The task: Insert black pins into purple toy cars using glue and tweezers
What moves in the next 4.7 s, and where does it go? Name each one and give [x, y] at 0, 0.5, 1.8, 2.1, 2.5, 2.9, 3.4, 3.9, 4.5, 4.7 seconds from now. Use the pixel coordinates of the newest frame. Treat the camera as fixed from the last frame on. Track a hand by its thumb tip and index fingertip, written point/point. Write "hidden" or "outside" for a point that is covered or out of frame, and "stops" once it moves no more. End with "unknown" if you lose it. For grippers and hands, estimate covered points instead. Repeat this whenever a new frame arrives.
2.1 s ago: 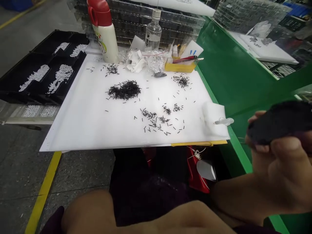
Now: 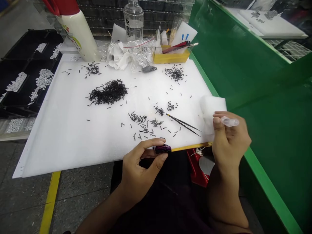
purple toy car: [162, 149] [165, 151] [165, 151] [164, 152] [157, 152] [150, 147] [149, 146] [148, 144] [143, 134] [149, 133]
black tweezers with yellow band: [184, 124] [184, 124] [184, 124] [184, 124] [184, 124] [208, 122] [191, 132] [189, 140] [198, 152] [199, 151]
clear glue syringe: [228, 122] [185, 160] [184, 162] [208, 143] [233, 122] [237, 121] stops
left hand: [164, 152]/[164, 143] [168, 155]/[167, 146] [169, 156]/[166, 147] [167, 156]/[165, 148] [158, 156]/[160, 146] [152, 150]/[152, 142] [151, 150]/[150, 142] [151, 146]/[148, 141] [147, 132]/[147, 127] [158, 140]/[153, 127]
right hand: [213, 118]/[220, 114] [192, 226]/[233, 215] [202, 183]/[217, 200] unknown

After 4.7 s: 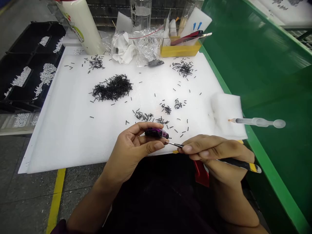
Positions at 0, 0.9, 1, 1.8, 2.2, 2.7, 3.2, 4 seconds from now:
purple toy car: [156, 133] [160, 131] [161, 132] [165, 136] [167, 142] [168, 143] [168, 141] [169, 139]
black tweezers with yellow band: [214, 157] [175, 153] [176, 154] [190, 162] [198, 175] [196, 177] [194, 177] [235, 162]
left hand: [166, 142]/[161, 126] [167, 130]/[156, 126] [167, 132]/[157, 129] [168, 135]/[165, 130] [171, 143]/[171, 134] [171, 143]/[173, 136] [172, 140]/[174, 135] [171, 138]/[174, 133]
right hand: [191, 160]/[204, 157] [180, 167]/[177, 182] [180, 168]/[177, 184] [184, 172]/[190, 181] [189, 171]/[189, 180] [186, 173]/[189, 180] [179, 167]/[188, 175] [198, 145]/[218, 144]

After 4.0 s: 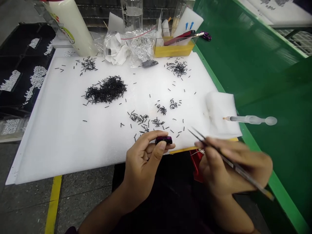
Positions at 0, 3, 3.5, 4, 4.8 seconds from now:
purple toy car: [164, 140] [166, 145] [165, 146] [167, 145] [173, 145]
black tweezers with yellow band: [228, 162] [196, 182] [198, 186] [207, 184] [226, 180]
left hand: [165, 140]/[169, 134] [168, 143]/[171, 137] [168, 142]/[172, 140] [170, 142]/[174, 139] [175, 148]/[182, 140]
right hand: [193, 145]/[212, 145] [192, 176]/[182, 188] [187, 177]/[186, 188] unknown

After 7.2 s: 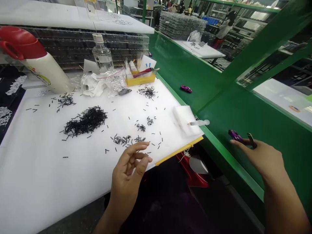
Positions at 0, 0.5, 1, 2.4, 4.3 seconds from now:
purple toy car: [186, 89] [190, 88] hidden [150, 158] [125, 162]
black tweezers with yellow band: [251, 140] hidden hidden [169, 133] [169, 133]
clear glue syringe: [199, 123] [199, 123] [199, 123] [200, 168] [185, 130]
left hand: [146, 153]/[145, 147] [133, 156]/[135, 160] [182, 183]/[175, 156] [151, 160]/[148, 152] [121, 161]/[122, 156]
right hand: [229, 137]/[239, 144] [186, 91]/[190, 88] unknown

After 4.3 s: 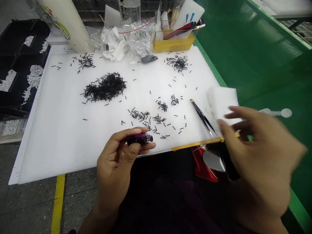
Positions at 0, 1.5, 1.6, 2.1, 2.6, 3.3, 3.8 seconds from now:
purple toy car: [140, 138] [162, 148] [162, 148] [162, 149] [155, 142] stops
black tweezers with yellow band: [203, 118] [199, 133] [198, 133] [200, 135] [190, 188] [193, 184] [186, 182]
left hand: [139, 137]/[141, 132] [165, 151]/[167, 142] [165, 152]/[167, 142] [162, 151]/[168, 142] [156, 139]/[157, 138] stops
right hand: [218, 125]/[215, 112] [175, 130]/[194, 136] [174, 131]/[193, 137] [175, 131]/[192, 137] [170, 170]/[180, 174] [170, 161]/[174, 171] [169, 159]/[170, 167]

